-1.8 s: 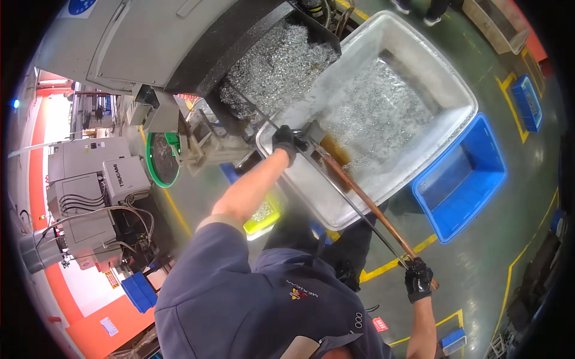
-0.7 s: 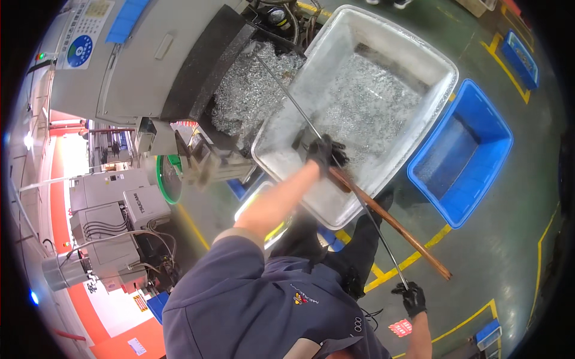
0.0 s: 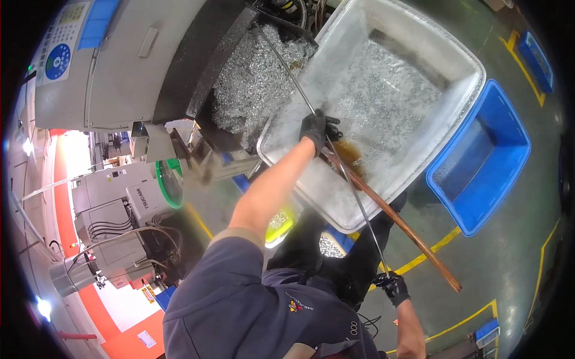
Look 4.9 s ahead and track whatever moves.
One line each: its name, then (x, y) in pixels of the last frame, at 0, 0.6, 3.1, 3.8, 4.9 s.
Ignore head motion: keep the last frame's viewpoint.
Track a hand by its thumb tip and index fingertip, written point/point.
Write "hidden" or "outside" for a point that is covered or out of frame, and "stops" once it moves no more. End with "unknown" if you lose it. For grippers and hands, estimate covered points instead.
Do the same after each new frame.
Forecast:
long thin metal rake: (329, 141) (314, 125) (268, 170) (291, 162) (292, 158)
left hand: (320, 108)/(335, 119) (285, 81)/(297, 87) (272, 214)/(279, 213) (277, 213)/(289, 217) (289, 215)/(295, 210)
right hand: (386, 279)/(380, 277) (377, 233)/(376, 233) (364, 288)/(364, 264) (379, 282)/(376, 262) (384, 277)/(378, 260)

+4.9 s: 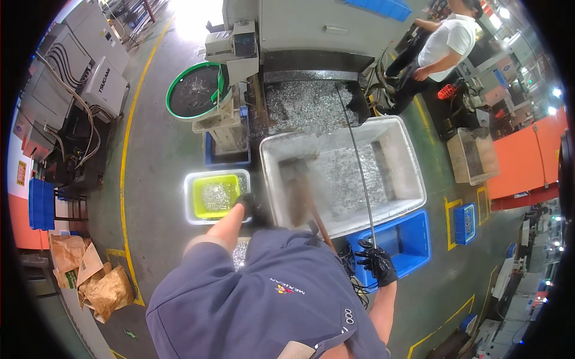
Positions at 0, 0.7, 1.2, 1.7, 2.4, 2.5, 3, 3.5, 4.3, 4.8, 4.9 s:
long thin metal rake: (359, 163) (358, 167) (357, 178) (343, 185) (358, 206) (356, 203) (318, 196) (342, 199) (355, 214) (323, 186) (324, 177)
tangled clump of metal shavings: (308, 106) (308, 106) (308, 106) (308, 106) (336, 116) (333, 114) (320, 113) (332, 117) (335, 115) (327, 113) (327, 113)
left hand: (258, 203)/(260, 204) (257, 201)/(257, 201) (362, 187)/(359, 198) (341, 182)/(336, 182) (368, 227)/(373, 233) (371, 228)/(376, 234) (318, 184)/(325, 189) (334, 178)/(344, 186) (372, 215)/(375, 225) (325, 172)/(333, 179) (330, 163)/(339, 171)
right hand: (369, 251)/(363, 243) (360, 254)/(354, 249) (351, 262)/(344, 258) (348, 289)/(345, 287) (357, 329)/(354, 324) (361, 340)/(359, 335) (359, 313)/(353, 312) (379, 313)/(376, 313) (373, 353)/(366, 351) (353, 304)/(349, 302) (352, 288)/(347, 286)

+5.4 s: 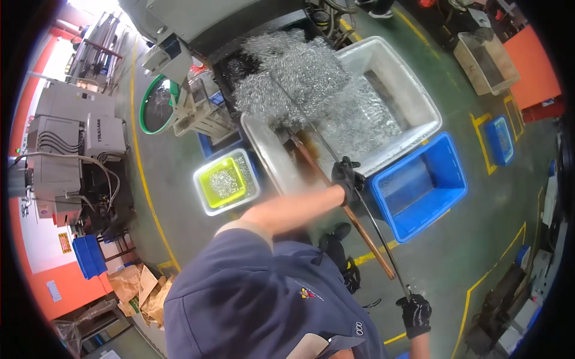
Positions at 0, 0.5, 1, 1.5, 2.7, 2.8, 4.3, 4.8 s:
long thin metal rake: (343, 171) (338, 178) (326, 186) (305, 163) (341, 221) (340, 232) (380, 240) (330, 241)
tangled clump of metal shavings: (292, 79) (291, 81) (286, 81) (284, 81) (342, 138) (347, 141) (356, 139) (349, 137)
left hand: (343, 156)/(358, 163) (340, 163)/(353, 170) (327, 168)/(340, 177) (306, 137)/(319, 144) (347, 207)/(354, 217) (342, 212)/(348, 221) (371, 210)/(374, 218) (328, 219)/(332, 223)
right hand: (406, 302)/(401, 303) (402, 301)/(395, 301) (395, 304)/(388, 300) (370, 282)/(364, 276) (355, 343)/(351, 340) (352, 344)/(350, 339) (440, 328)/(441, 326) (360, 328)/(358, 326)

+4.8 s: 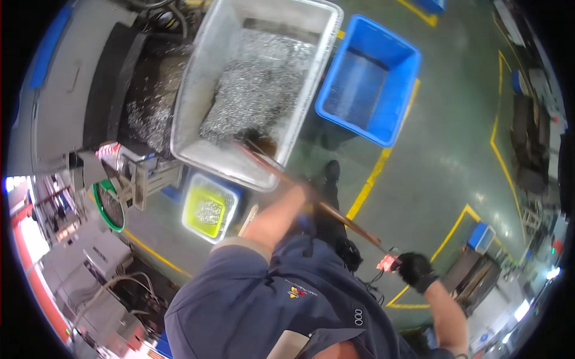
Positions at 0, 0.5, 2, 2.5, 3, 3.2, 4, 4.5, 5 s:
long thin metal rake: (316, 199) (291, 181) (319, 191) (311, 173) (313, 195) (314, 192) (213, 162) (216, 156) (296, 137)
tangled clump of metal shavings: (252, 99) (234, 91) (267, 78) (272, 72) (247, 76) stops
left hand: (307, 175)/(313, 176) (299, 175)/(302, 174) (339, 206)/(344, 213) (314, 155)/(322, 160) (315, 172)/(321, 180) (332, 192)/(344, 200) (195, 143)/(204, 142) (203, 134)/(213, 133) (301, 126)/(325, 131)
right hand: (396, 269)/(394, 268) (368, 271)/(362, 266) (379, 310)/(375, 310) (353, 284)/(348, 281) (411, 270)/(405, 268) (424, 280)/(414, 279) (321, 220)/(316, 219) (334, 220)/(325, 216) (456, 221)/(450, 225)

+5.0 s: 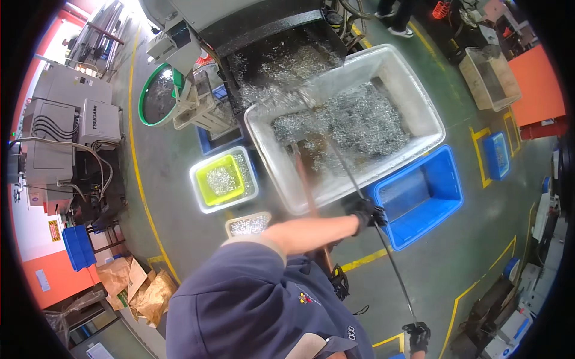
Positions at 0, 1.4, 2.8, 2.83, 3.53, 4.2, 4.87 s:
long thin metal rake: (361, 196) (376, 202) (364, 183) (359, 179) (353, 197) (286, 112) (251, 96)
left hand: (372, 192)/(383, 208) (385, 198)/(392, 208) (368, 162)/(373, 177) (365, 160)/(367, 173) (361, 190)/(362, 201) (290, 83)/(291, 87) unknown
right hand: (416, 324)/(411, 325) (420, 324)/(417, 324) (367, 293)/(364, 294) (368, 299)/(365, 300) (358, 324)/(353, 323) (298, 185)/(298, 177) (273, 151)/(268, 145)

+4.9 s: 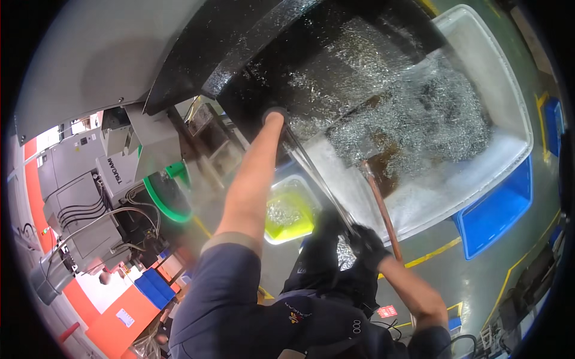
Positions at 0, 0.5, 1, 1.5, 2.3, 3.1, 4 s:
long thin metal rake: (296, 144) (332, 195) (352, 239) (377, 210) (277, 81) (355, 183) (385, 215)
right hand: (354, 238)/(347, 231) (398, 322)/(394, 317) (409, 338)/(403, 338) (410, 306)/(406, 304) (312, 123)/(303, 120) (401, 284)/(397, 281) (416, 315)/(415, 312)

